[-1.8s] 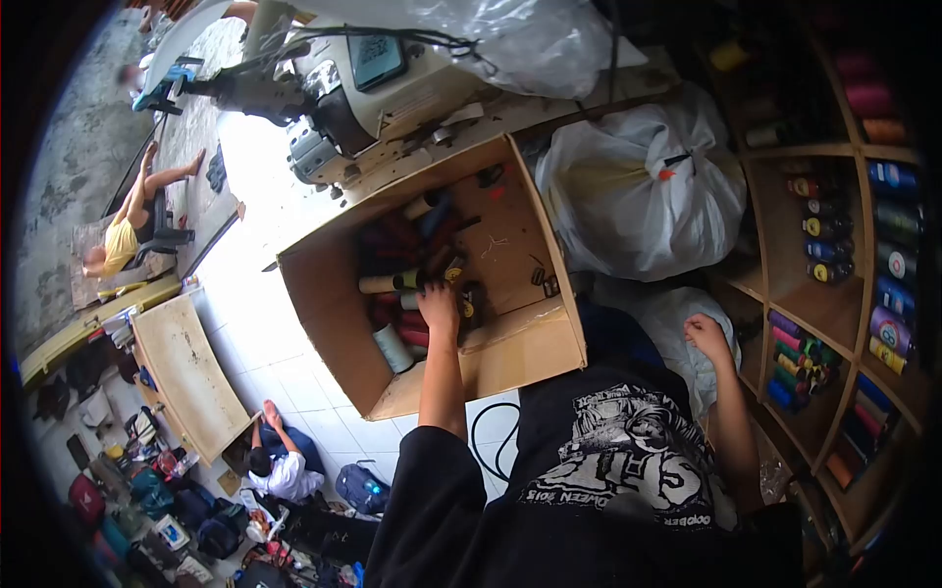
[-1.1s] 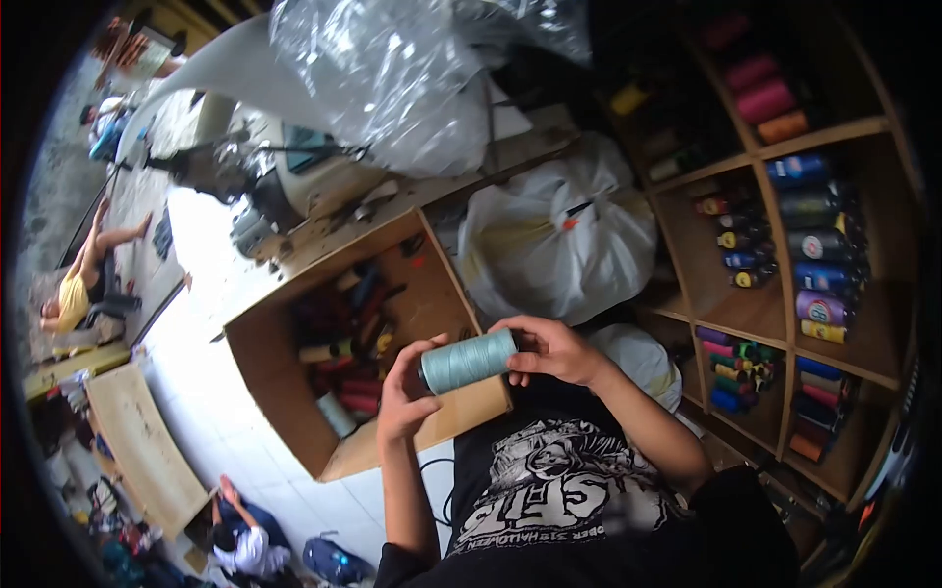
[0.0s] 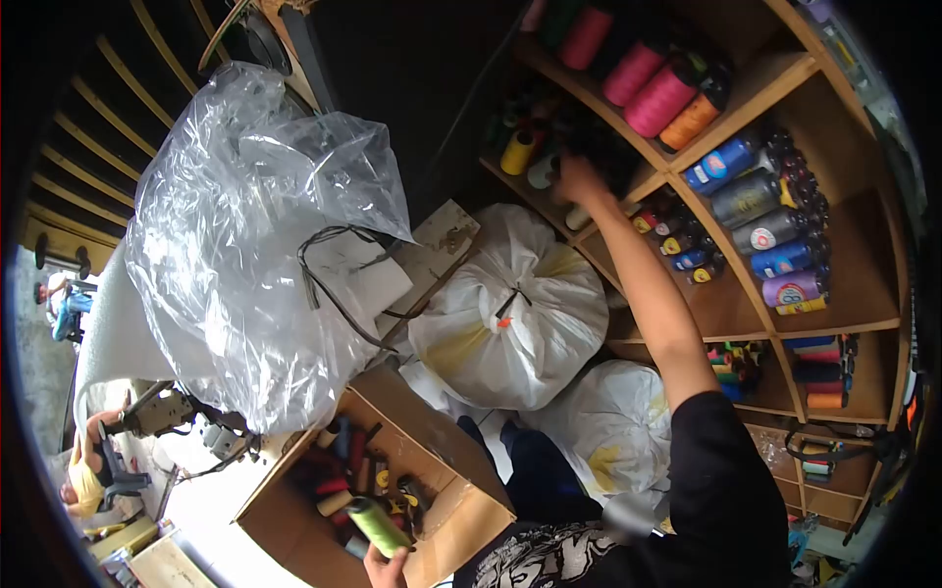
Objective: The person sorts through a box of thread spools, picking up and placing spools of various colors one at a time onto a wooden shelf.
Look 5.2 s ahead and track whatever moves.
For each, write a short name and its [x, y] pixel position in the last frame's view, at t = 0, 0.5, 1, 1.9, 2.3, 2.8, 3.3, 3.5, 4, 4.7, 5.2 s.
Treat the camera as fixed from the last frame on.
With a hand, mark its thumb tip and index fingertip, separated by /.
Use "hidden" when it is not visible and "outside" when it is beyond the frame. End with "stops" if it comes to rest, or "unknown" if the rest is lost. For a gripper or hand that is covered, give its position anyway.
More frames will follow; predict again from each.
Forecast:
lime green thread spool: [378, 526] [415, 486] [497, 327] [543, 182] [544, 183] [559, 201] [560, 207] [560, 205] [543, 182] stops
left hand: [403, 548]/[396, 531] [437, 514]/[427, 488] [509, 365]/[480, 342] [486, 358]/[448, 318] [466, 368]/[434, 332] [462, 375]/[437, 341] [453, 380]/[429, 347] [453, 380]/[430, 349] [453, 381]/[430, 348] [433, 387]/[417, 361] [338, 469]/[335, 467]
right hand: [552, 178]/[561, 160] [548, 161]/[548, 135] [542, 303]/[522, 286] [550, 182]/[550, 163] [552, 179]/[552, 160] [565, 198]/[565, 179] [571, 204]/[575, 189] [569, 209]/[576, 196] [549, 186]/[562, 175] [546, 187]/[562, 154] [540, 307]/[540, 299]

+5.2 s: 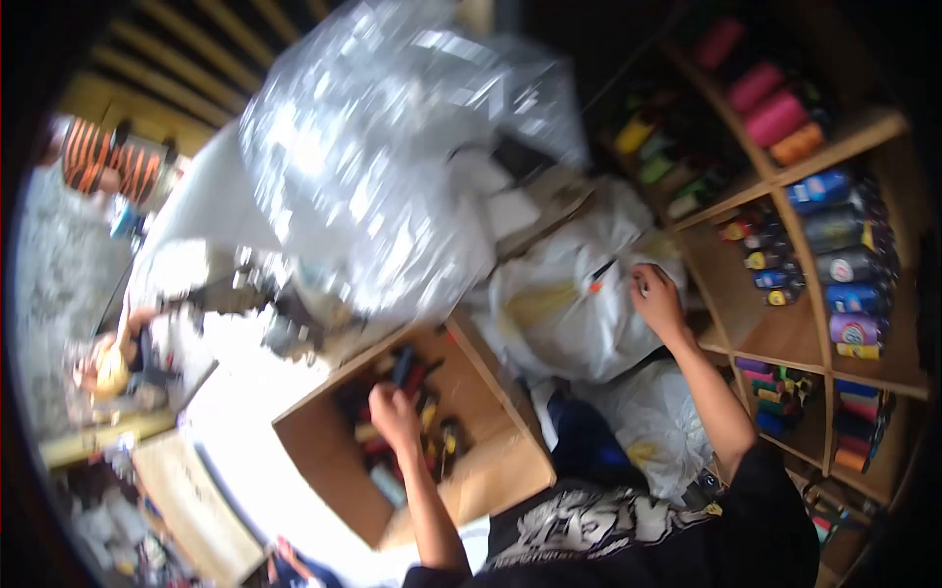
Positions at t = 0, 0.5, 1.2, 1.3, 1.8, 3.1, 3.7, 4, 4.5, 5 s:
cream thread spool: [367, 432] [366, 429] [435, 463] [487, 476] [560, 421] [724, 442] [779, 445] [777, 441] [776, 440] [784, 445]
navy thread spool: hidden hidden hidden hidden hidden [676, 431] [680, 473] [680, 470] [684, 468] [727, 474]
left hand: [397, 391]/[395, 388] [402, 430]/[381, 419] [449, 473]/[448, 452] [493, 495]/[495, 469] [382, 388]/[376, 376] [678, 433]/[679, 408] [682, 475]/[686, 453] [681, 475]/[684, 451] [685, 474]/[687, 451] [716, 476]/[728, 457]
right hand: [636, 279]/[637, 271] [625, 395]/[625, 384] [556, 409]/[552, 391] [519, 466]/[501, 432] [582, 412]/[579, 386] [724, 442]/[732, 430] [778, 448]/[788, 444] [782, 444]/[787, 439] [778, 445]/[788, 442] [736, 485]/[746, 465]

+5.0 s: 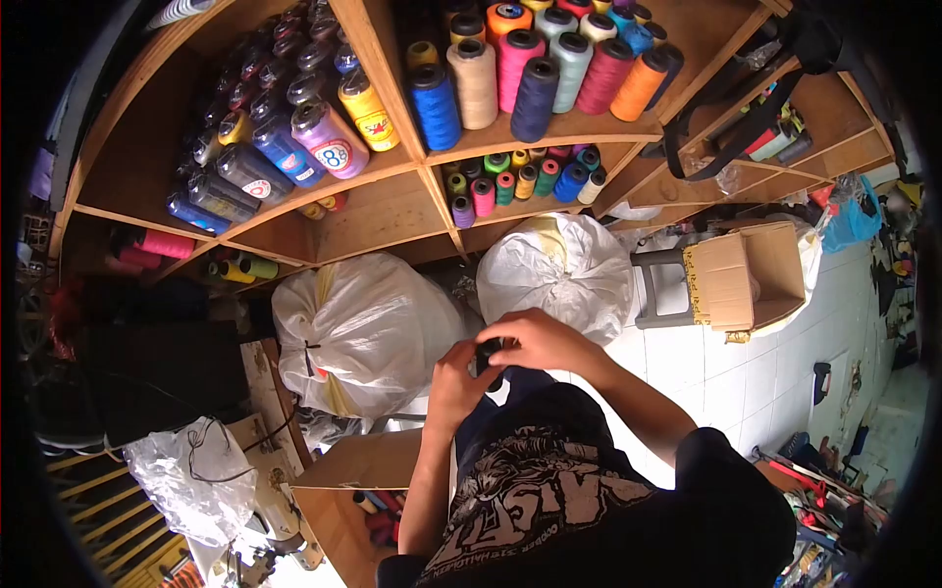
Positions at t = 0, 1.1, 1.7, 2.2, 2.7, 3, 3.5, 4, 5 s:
navy thread spool: [489, 360] [480, 338] [475, 368] [450, 258] [461, 199] [446, 202] [426, 327] [422, 235] [382, 380]
left hand: [495, 365]/[481, 341] [488, 339]/[476, 316] [400, 321]/[419, 315] [393, 385]/[416, 375] [412, 399]/[426, 395] [394, 406]/[406, 401] [408, 379]/[414, 386] [413, 444]/[411, 461] [372, 425]/[387, 417]
right hand: [498, 363]/[483, 338] [508, 329]/[500, 308] [501, 353]/[490, 332] [495, 281]/[500, 272] [523, 230]/[517, 221] [503, 229]/[505, 214] [472, 291]/[461, 278] [488, 244]/[497, 230] [427, 391]/[425, 365]

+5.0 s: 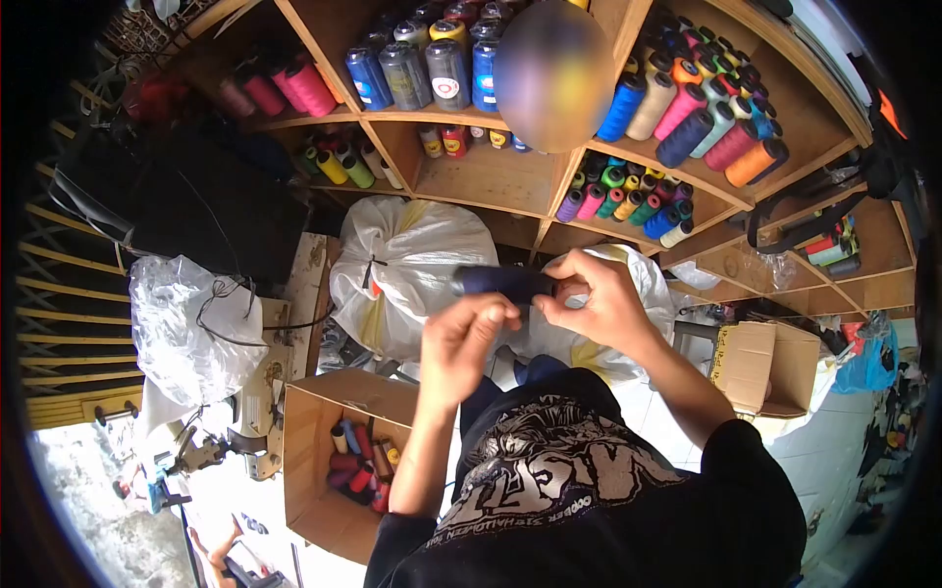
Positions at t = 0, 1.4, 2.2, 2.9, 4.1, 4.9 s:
navy thread spool: [505, 284] [479, 329] [464, 313] [594, 270] [634, 221] [656, 226]
left hand: [500, 307]/[510, 310] [456, 365]/[449, 326] [449, 344]/[444, 338] [491, 341]/[480, 338] [486, 358]/[481, 347] [391, 385]/[398, 399]
right hand: [543, 308]/[551, 284] [523, 339]/[519, 303] [510, 345]/[513, 308] [604, 272]/[615, 262] [638, 219]/[644, 206] [600, 296]/[595, 286]

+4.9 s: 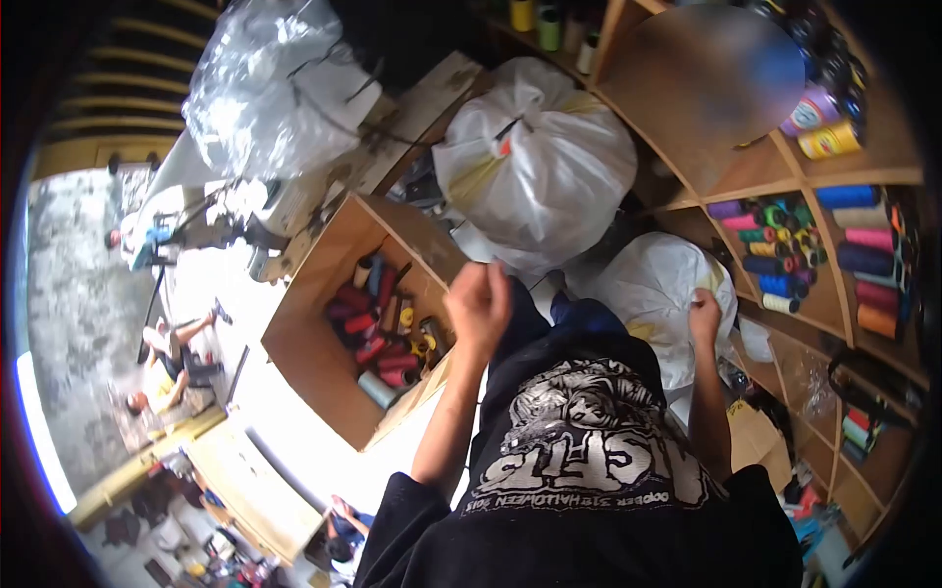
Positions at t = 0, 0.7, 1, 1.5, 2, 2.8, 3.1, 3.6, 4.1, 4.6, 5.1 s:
wrapped brown spool with yellow label: hidden hidden [397, 303] [431, 297] [557, 242] [683, 101] [684, 87] stops
wrapped dark grey spool with yellow label: hidden hidden hidden hidden [433, 332] [472, 220] [550, 206] [531, 209] [570, 189] [701, 106] [696, 100]
left hand: [498, 264]/[493, 283] [413, 316]/[394, 302] [402, 306]/[385, 299] [368, 304]/[386, 299] [443, 331]/[430, 334] [437, 231]/[450, 195] [529, 214]/[544, 211] [513, 215]/[527, 210] [529, 185]/[561, 203] [556, 181]/[576, 194] [537, 193]/[554, 199]
right hand: [695, 302]/[697, 290] [666, 311]/[668, 301] [599, 277]/[599, 263] [422, 297]/[420, 265] [552, 241]/[566, 213] [679, 104]/[696, 90] [678, 89]/[692, 72] [677, 84]/[695, 64] [589, 176]/[579, 155] [700, 108]/[714, 92] [697, 106]/[715, 86]

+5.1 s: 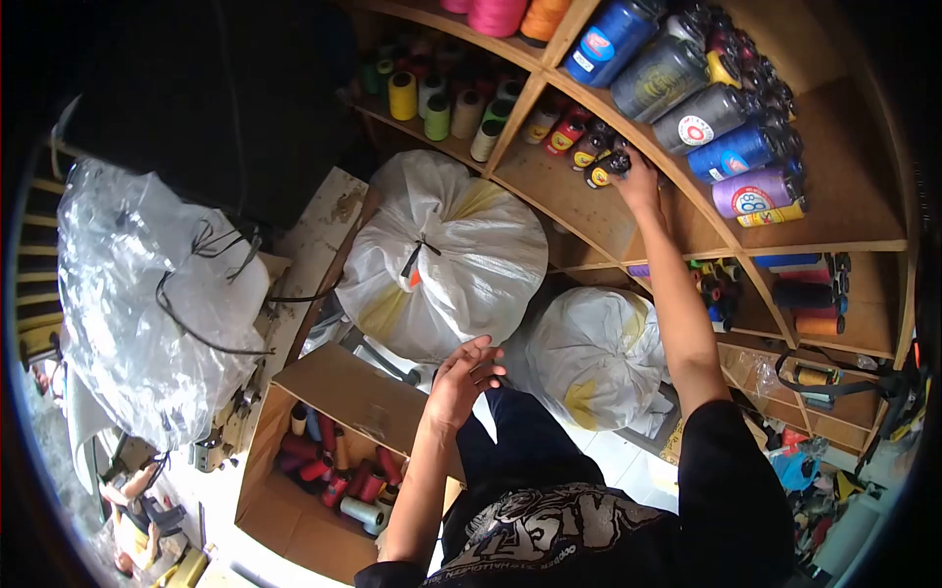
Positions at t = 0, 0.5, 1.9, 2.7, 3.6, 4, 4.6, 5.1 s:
wrapped red spool with blue label: hidden hidden [322, 494] [344, 517] [505, 321] [626, 216] [627, 185] [642, 193]
wrapped purple thread spool: hidden hidden hidden hidden [341, 487] [439, 463] [520, 334] [525, 325]
left hand: [473, 350]/[488, 341] [432, 393]/[448, 375] [342, 482]/[329, 474] [339, 480]/[347, 478] [346, 490]/[333, 486] [414, 485]/[421, 432] [507, 350]/[507, 332] [506, 341]/[514, 325]
right hand: [608, 175]/[626, 146] [598, 155]/[610, 165] [527, 346]/[525, 332] [381, 492]/[368, 466] [529, 327]/[531, 291] [632, 219]/[641, 192] [628, 190]/[636, 163] [584, 292]/[571, 265]

